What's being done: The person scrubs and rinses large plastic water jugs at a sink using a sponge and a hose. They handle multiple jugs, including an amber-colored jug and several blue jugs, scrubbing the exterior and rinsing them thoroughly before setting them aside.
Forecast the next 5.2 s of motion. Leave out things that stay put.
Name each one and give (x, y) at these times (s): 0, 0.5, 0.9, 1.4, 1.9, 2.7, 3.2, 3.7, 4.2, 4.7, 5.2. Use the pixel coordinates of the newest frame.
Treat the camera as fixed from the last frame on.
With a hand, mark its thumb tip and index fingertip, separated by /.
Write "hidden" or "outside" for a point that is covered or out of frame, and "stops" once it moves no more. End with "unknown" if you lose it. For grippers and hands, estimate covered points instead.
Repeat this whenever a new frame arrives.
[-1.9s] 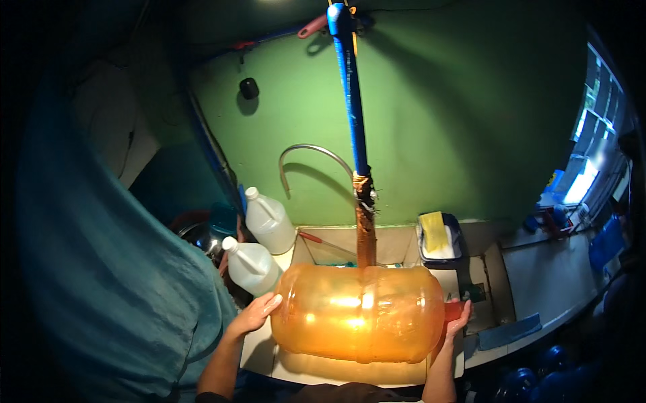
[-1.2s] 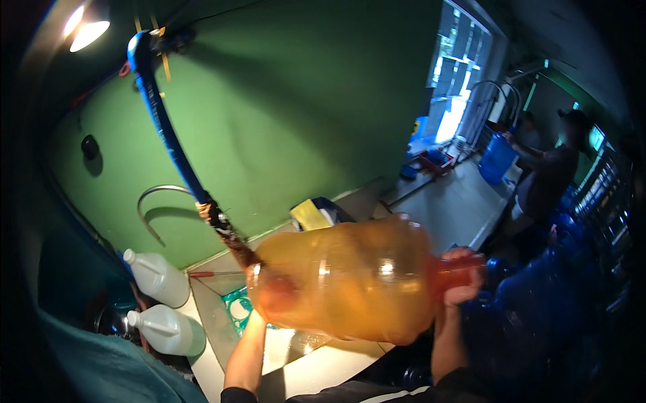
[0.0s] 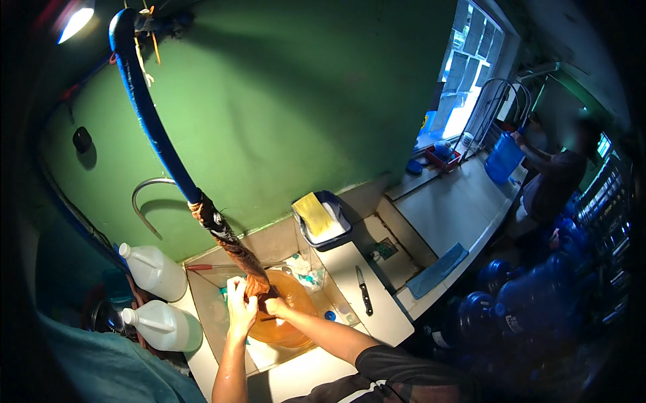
blue hose with orange cloth sleeve: (224, 237) (220, 233) (214, 237) (216, 236) (229, 227) (238, 223) (239, 225) (238, 226) (241, 226) (247, 229) (247, 229)
white gallon bottle: (166, 326) (166, 326) (166, 326) (166, 326) (166, 326) (166, 326) (166, 326) (166, 326) (166, 326) (164, 327) (151, 317)
left hand: (250, 297)/(249, 283) (259, 286)/(229, 265) (250, 270)/(248, 271) (249, 272)/(247, 267) (258, 278)/(256, 269) (258, 275)/(258, 269) (263, 281)/(256, 272) (260, 277)/(254, 274) (261, 278)/(254, 272) (199, 330)/(182, 352) (209, 321)/(184, 332)
right hand: (250, 299)/(250, 290) (255, 289)/(249, 281) (247, 288)/(241, 280) (244, 286)/(240, 281) (254, 298)/(247, 288) (259, 292)/(257, 289) (254, 290)/(254, 285) (252, 292)/(253, 286) (254, 292)/(256, 286) (254, 298)/(256, 290) (261, 298)/(262, 290)

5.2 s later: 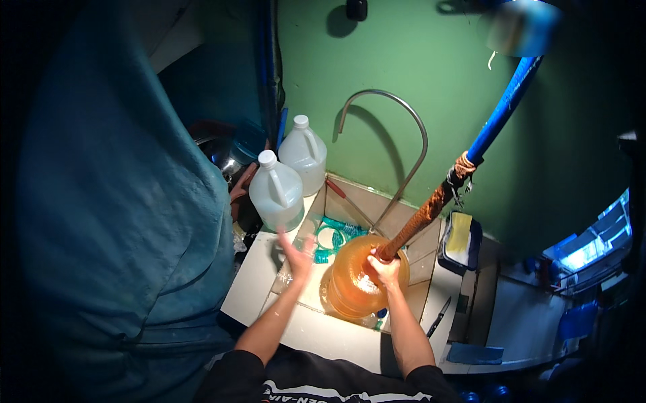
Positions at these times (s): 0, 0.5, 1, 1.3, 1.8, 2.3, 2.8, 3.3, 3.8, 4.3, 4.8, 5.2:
amber plastic water jug: (365, 276) (372, 285) (432, 265) (406, 259) (365, 264) (533, 266) (525, 215) (481, 232) (476, 234) (475, 247) (512, 299) (363, 276)
blue hose with orange cloth sleeve: (436, 204) (418, 191) (438, 204) stops
small blue bottle cap: (382, 312) (382, 312) (382, 312) (382, 312) (382, 312) (382, 312) (370, 293) (357, 271) (369, 263) (367, 265) (365, 267) hidden
left hand: (313, 235)/(280, 223) (363, 209)/(346, 187) (354, 253)/(359, 245) (336, 263)/(339, 213) (321, 334)/(368, 265) (325, 310)/(343, 241) (333, 297)/(336, 236) (322, 311)/(326, 259) (312, 319)/(317, 270) (304, 332)/(312, 276) (300, 327)/(329, 276) (300, 331)/(334, 281)
right hand: (369, 255)/(374, 251) (393, 262)/(403, 256) (530, 304)/(525, 296) (486, 310)/(485, 302) (367, 286)/(373, 276) (359, 295)/(370, 285) (365, 316)/(368, 315) (350, 264)/(346, 265) (360, 258)/(358, 259) (344, 259)/(344, 259) (353, 258)/(355, 254) (351, 270)/(345, 268)

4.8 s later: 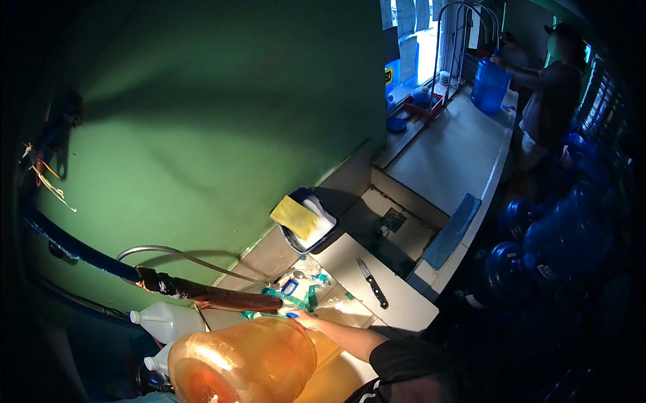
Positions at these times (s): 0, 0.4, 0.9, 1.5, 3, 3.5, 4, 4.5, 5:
amber plastic water jug: (245, 365) (246, 373) (218, 389) (239, 378) (476, 118) stops
blue plastic water jug: hidden hidden hidden hidden (571, 231) (569, 231) (592, 214) (372, 322) (294, 334)
small blue bottle cap: (293, 315) hidden hidden hidden (494, 67) (494, 67) (494, 67) hidden hidden
teal plastic seal wrapper: hidden hidden hidden hidden hidden hidden hidden (491, 316) (277, 345)
left hand: outside/(233, 395) outside/(230, 400) outside outside (420, 339)/(414, 313) (417, 334)/(414, 313) (421, 327)/(418, 307) (305, 373)/(279, 349) (295, 353)/(269, 330)
right hand: (283, 316)/(283, 310) (291, 326)/(291, 326) (282, 321)/(274, 331) (325, 269)/(317, 271) (452, 171)/(448, 151) (605, 185)/(618, 180) (627, 158)/(631, 150) (466, 333)/(475, 288) (271, 355)/(273, 345)

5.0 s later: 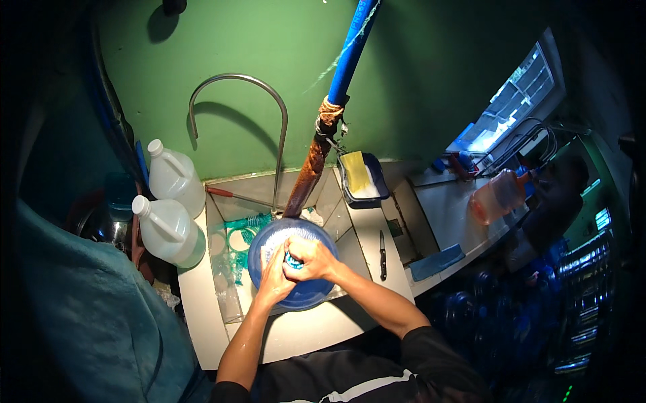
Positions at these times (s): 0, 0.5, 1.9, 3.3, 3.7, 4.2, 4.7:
blue plastic water jug: (293, 264) (283, 261) stops
black-handled knife: (383, 255) (382, 251) (301, 257) (302, 252) (298, 245) (303, 240) (353, 236)
teal plastic seal wrapper: (294, 261) hidden (287, 253) hidden (280, 258) (280, 254) (279, 251)
left hand: (300, 278)/(288, 244) (296, 239)/(282, 245) (303, 228)/(278, 237) (305, 224)/(279, 243) (297, 220)/(271, 238) (297, 224)/(278, 233) (293, 227)/(268, 231)
right hand: (288, 267)/(296, 258) (378, 261)/(384, 253) (313, 270)/(306, 256) (312, 268)/(302, 255) (306, 261)/(297, 248) (309, 254)/(300, 242) (352, 252)/(351, 239)

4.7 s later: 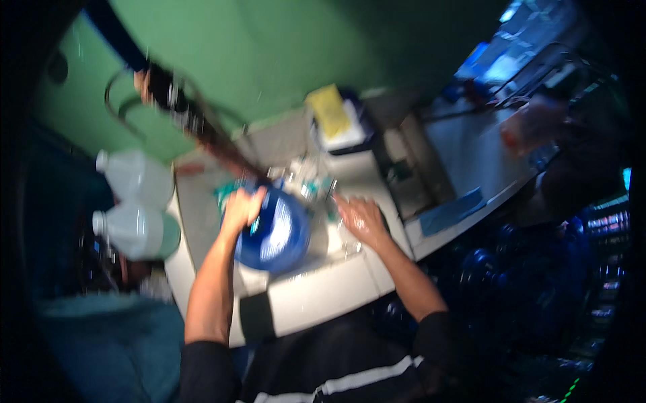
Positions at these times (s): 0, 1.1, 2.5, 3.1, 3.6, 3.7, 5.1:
blue plastic water jug: (271, 229) (272, 230) (266, 231) (262, 233) (257, 237) (260, 236) (242, 237)
black-handled knife: (333, 193) (368, 196) stops
teal plastic seal wrapper: (255, 219) (252, 209) (264, 214) (258, 213) (256, 228) (263, 228) (243, 236)
left hand: (264, 191)/(244, 198) (259, 193)/(245, 194) (265, 186)/(253, 191) (246, 204)/(242, 221) (239, 225)/(239, 234) (248, 227)/(244, 232) (231, 243)/(236, 254)
right hand: (338, 211)/(334, 195) (262, 213)/(265, 209) (253, 257)/(250, 253) (258, 265)/(252, 254) (262, 273)/(259, 262) (265, 273)/(262, 263) (261, 276)/(248, 266)

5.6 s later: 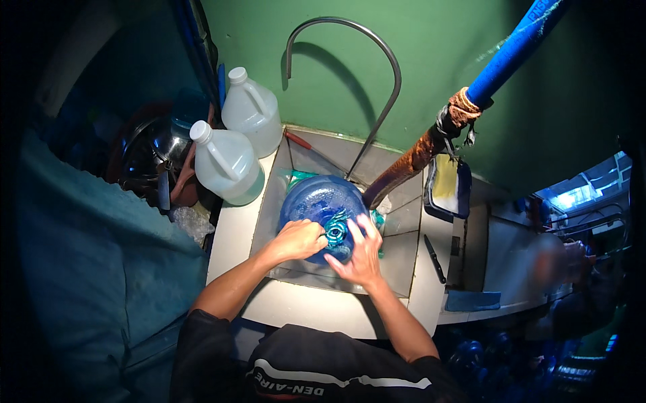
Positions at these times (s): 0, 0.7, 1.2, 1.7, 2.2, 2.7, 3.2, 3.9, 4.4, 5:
blue plastic water jug: (323, 218) (323, 233) (328, 225) (336, 235) (341, 234) (341, 235) (341, 235) (350, 233) (344, 236) (344, 236)
teal plastic seal wrapper: (335, 232) (325, 222) (338, 217) (349, 226) (355, 230) (358, 238) (301, 189) stops
yellow sponge: (445, 178) (445, 178) (445, 178) (445, 178) (445, 178) (445, 178) (445, 178) (445, 178) (443, 183) (445, 203)
left hand: (323, 239)/(313, 241) (337, 235)/(325, 217) (342, 231)/(332, 200) (349, 240)/(351, 209) (349, 239)/(354, 214) (353, 240)/(355, 210) (357, 242)/(355, 211) (370, 236)/(361, 215) (365, 249)/(356, 224) (367, 249)/(359, 222)
right hand: (331, 253)/(344, 228) (316, 211)/(325, 208) (329, 190)/(338, 195) (347, 208)/(359, 215) (360, 226)/(363, 239) (349, 240)/(352, 244) (339, 180)/(352, 155) (356, 218)/(357, 210) (431, 196)/(440, 175) (436, 202)/(440, 193)

